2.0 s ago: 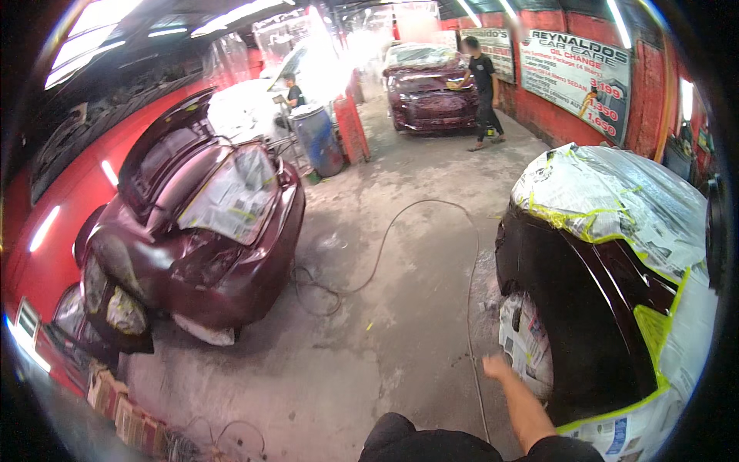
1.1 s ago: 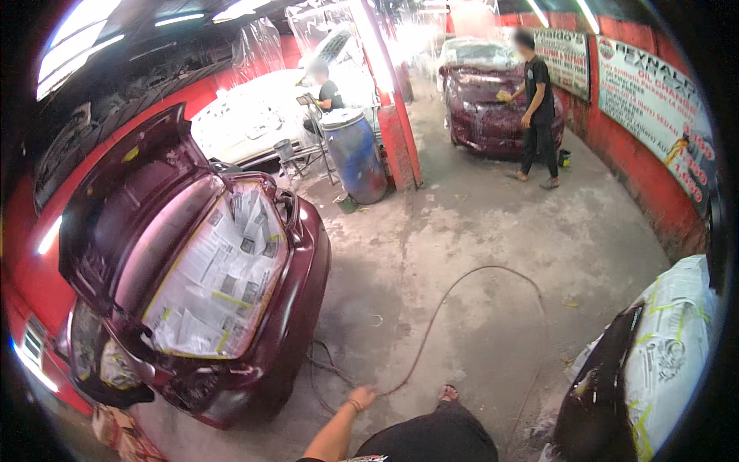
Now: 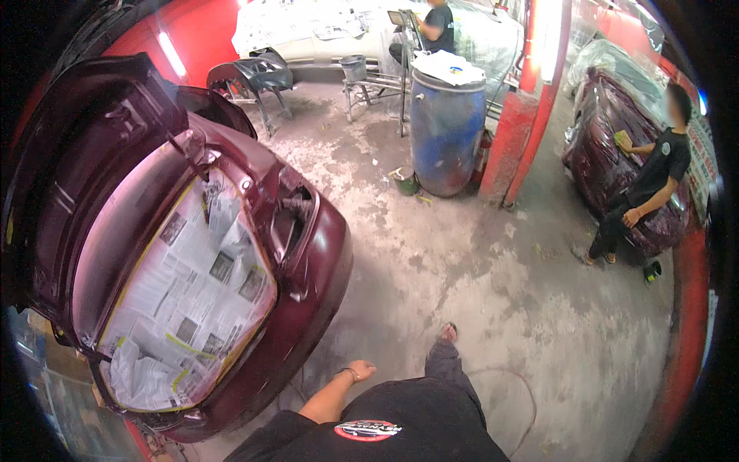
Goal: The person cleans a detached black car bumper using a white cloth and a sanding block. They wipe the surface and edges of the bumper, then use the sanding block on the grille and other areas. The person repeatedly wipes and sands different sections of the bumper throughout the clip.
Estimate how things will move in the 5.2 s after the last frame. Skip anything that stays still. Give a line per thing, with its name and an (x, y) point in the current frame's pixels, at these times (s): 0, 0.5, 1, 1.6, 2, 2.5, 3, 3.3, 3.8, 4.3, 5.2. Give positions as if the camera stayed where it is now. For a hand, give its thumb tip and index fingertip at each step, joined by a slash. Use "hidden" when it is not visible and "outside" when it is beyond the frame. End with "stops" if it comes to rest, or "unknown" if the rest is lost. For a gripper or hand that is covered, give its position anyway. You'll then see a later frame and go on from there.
gray and yellow sanding block: hidden hidden hidden (395, 157) (308, 91) (311, 74) (302, 60) (291, 56) (290, 48) (273, 58) (249, 74)
left hand: (376, 370)/(371, 369) (392, 272)/(390, 274) (365, 213)/(365, 222) (309, 201)/(309, 210) (306, 196)/(308, 205) (268, 133)/(267, 139) (294, 69)/(297, 71) (290, 58)/(292, 59) (289, 49)/(289, 51) (258, 56)/(256, 58) (230, 68)/(225, 68)
right hand: (462, 436)/(462, 443) (507, 208)/(507, 214) (451, 223)/(453, 227) (395, 154)/(399, 158) (308, 88)/(308, 91) (311, 72)/(311, 74) (301, 59)/(301, 60) (291, 54)/(292, 55) (290, 45)/(288, 48) (273, 56)/(271, 59) (250, 72)/(249, 75)

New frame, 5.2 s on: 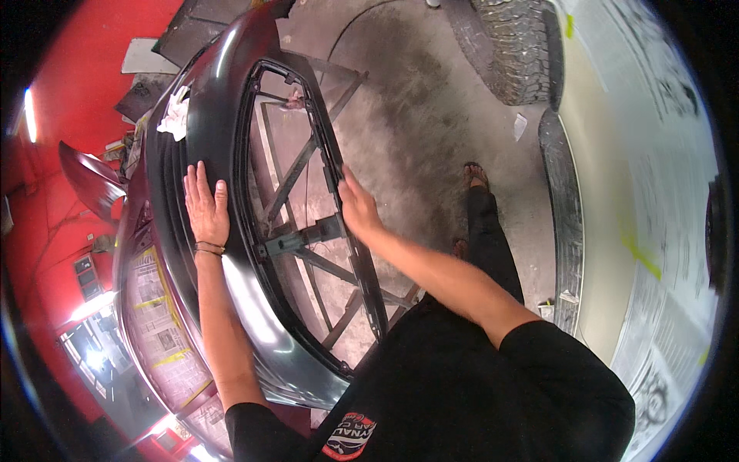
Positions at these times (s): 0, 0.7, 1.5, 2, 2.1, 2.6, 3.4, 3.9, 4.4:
gray and yellow sanding block: (342, 172) (325, 134) (318, 69) (262, 58) (280, 64) (277, 44) (316, 49) (342, 55) (341, 106)
left hand: (221, 183)/(199, 162) (204, 166)/(186, 153) (216, 143)/(189, 142) (210, 141)/(188, 151) (211, 139)/(195, 156) (222, 124)/(209, 147) (215, 123)/(211, 143) (242, 134)/(215, 161) (334, 101)/(319, 114)
right hand: (342, 184)/(346, 167) (328, 145)/(332, 132) (317, 73)/(319, 70) (270, 69)/(258, 63) (290, 72)/(279, 61) (281, 47)/(270, 41) (287, 17)/(280, 15) (346, 52)/(348, 64) (327, 102)/(329, 127)

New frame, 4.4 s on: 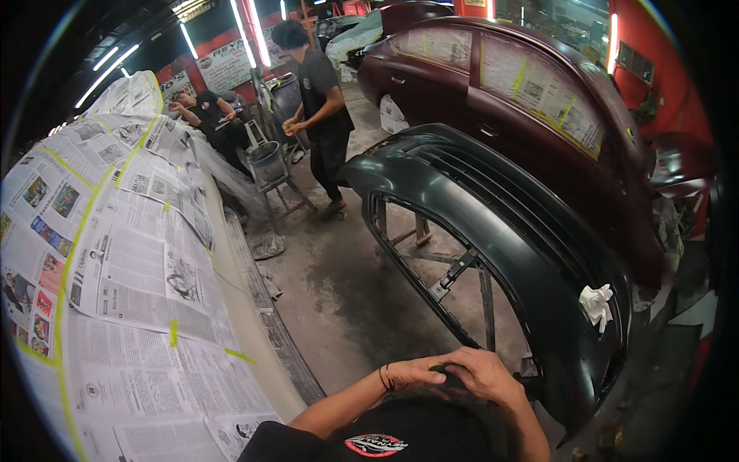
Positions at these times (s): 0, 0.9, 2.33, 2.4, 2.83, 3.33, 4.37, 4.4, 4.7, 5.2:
gray and yellow sanding block: (445, 373) (443, 346) (392, 252) (386, 244) (386, 248) (374, 222) (382, 239) (378, 231) (381, 252) (379, 248)
left hand: (446, 374)/(466, 363) (429, 345)/(451, 327) (392, 251)/(391, 250) (387, 244)/(386, 243) (386, 245)/(386, 244) (381, 220)/(374, 216) (378, 234)/(388, 237) (374, 229)/(384, 232) (377, 249)/(387, 250) (375, 244)/(386, 247)
right hand: (451, 372)/(444, 358) (464, 330)/(463, 328) (494, 214)/(500, 202) (493, 214)/(500, 202) (487, 216)/(497, 203) (487, 218)/(498, 205) (490, 214)/(501, 203) (488, 214)/(499, 202) (485, 217)/(497, 204) (484, 219)/(495, 206)

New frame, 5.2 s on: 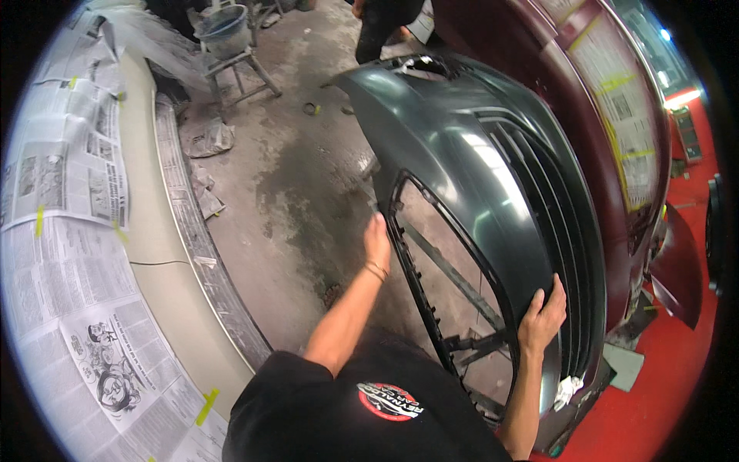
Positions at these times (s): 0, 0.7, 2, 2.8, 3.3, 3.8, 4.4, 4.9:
gray and yellow sanding block: (380, 217) (390, 165) (392, 139) (408, 248) (411, 295) (417, 280) (418, 301) (409, 290)
left hand: (377, 214)/(387, 215) (395, 170)/(385, 156) (404, 151)/(393, 132) (411, 259)/(402, 239) (414, 299)/(401, 279) (422, 290)/(411, 270) (413, 293)/(423, 289) (402, 284)/(414, 280)
right hand: (542, 294)/(558, 278) (543, 290)/(559, 276) (540, 289)/(556, 276) (527, 300)/(543, 274) (512, 276)/(518, 247) (527, 277)/(531, 249) (522, 287)/(529, 258) (521, 288)/(528, 257)

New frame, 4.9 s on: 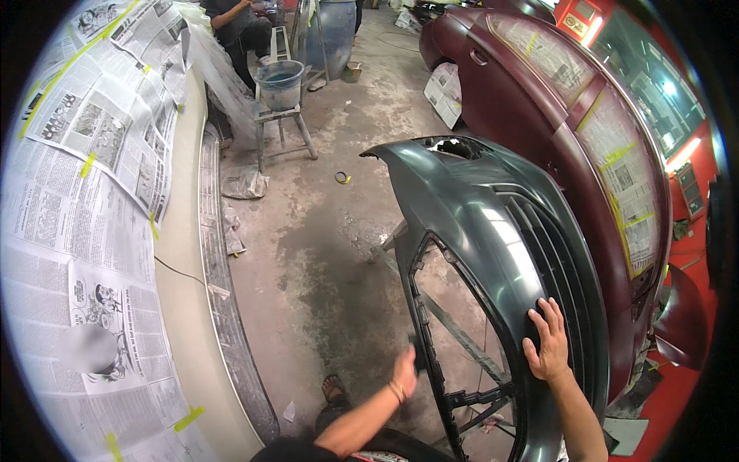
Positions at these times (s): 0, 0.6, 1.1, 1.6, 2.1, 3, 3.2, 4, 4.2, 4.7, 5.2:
gray and yellow sanding block: (415, 352) (416, 362) (412, 354) (419, 389) (429, 398) (439, 370) (402, 253) (433, 389) (427, 352) (453, 441) (462, 454)
left hand: (409, 346)/(420, 343) (410, 355)/(421, 350) (406, 346)/(419, 345) (413, 384)/(425, 380) (426, 402)/(432, 388) (440, 382)/(435, 362) (402, 261)/(398, 243) (434, 393)/(438, 387) (426, 357)/(432, 351) (457, 449)/(448, 433) (468, 461)/(457, 447)
right hand: (526, 340)/(533, 312) (528, 342)/(534, 314) (530, 337)/(536, 309) (526, 340)/(536, 314) (521, 404)/(539, 378) (538, 389)/(553, 361) (533, 386)/(548, 357) (537, 386)/(546, 362) (542, 380)/(547, 359) (529, 452)/(539, 434) outside/(539, 448)

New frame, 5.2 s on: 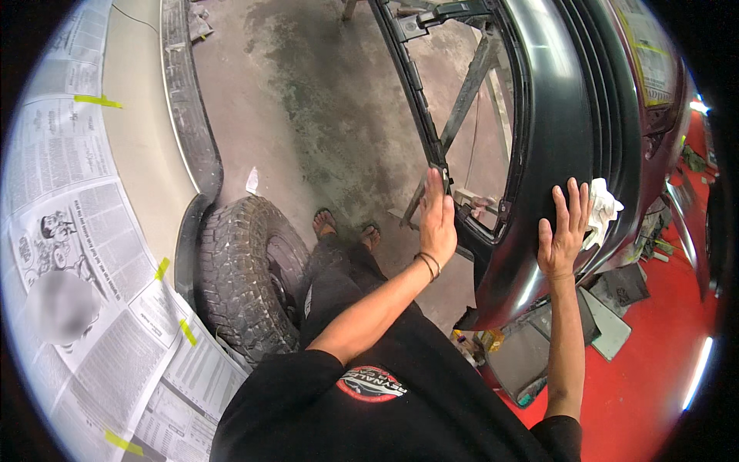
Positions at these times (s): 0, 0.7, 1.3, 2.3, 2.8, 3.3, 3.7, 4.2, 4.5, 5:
gray and yellow sanding block: (440, 180) (429, 166) (434, 192) (485, 245) (477, 247) (472, 234) (476, 230) (460, 220) (435, 174) (425, 143)
left hand: (448, 195)/(432, 167) (433, 181)/(440, 174) (442, 199)/(427, 178) (493, 257)/(490, 235) (488, 261)/(483, 240) (484, 243)/(471, 220) (488, 242)/(474, 216) (462, 227)/(456, 211) (440, 189)/(438, 172) (433, 162)/(422, 136)
right hand: (546, 218)/(557, 187) (548, 214)/(559, 184) (541, 192)/(553, 165) (543, 191)/(556, 165) (539, 192)/(552, 166) (541, 194)/(555, 168) (551, 196)/(564, 170) (552, 201)/(566, 173) (546, 201)/(558, 172) (545, 208)/(556, 179)

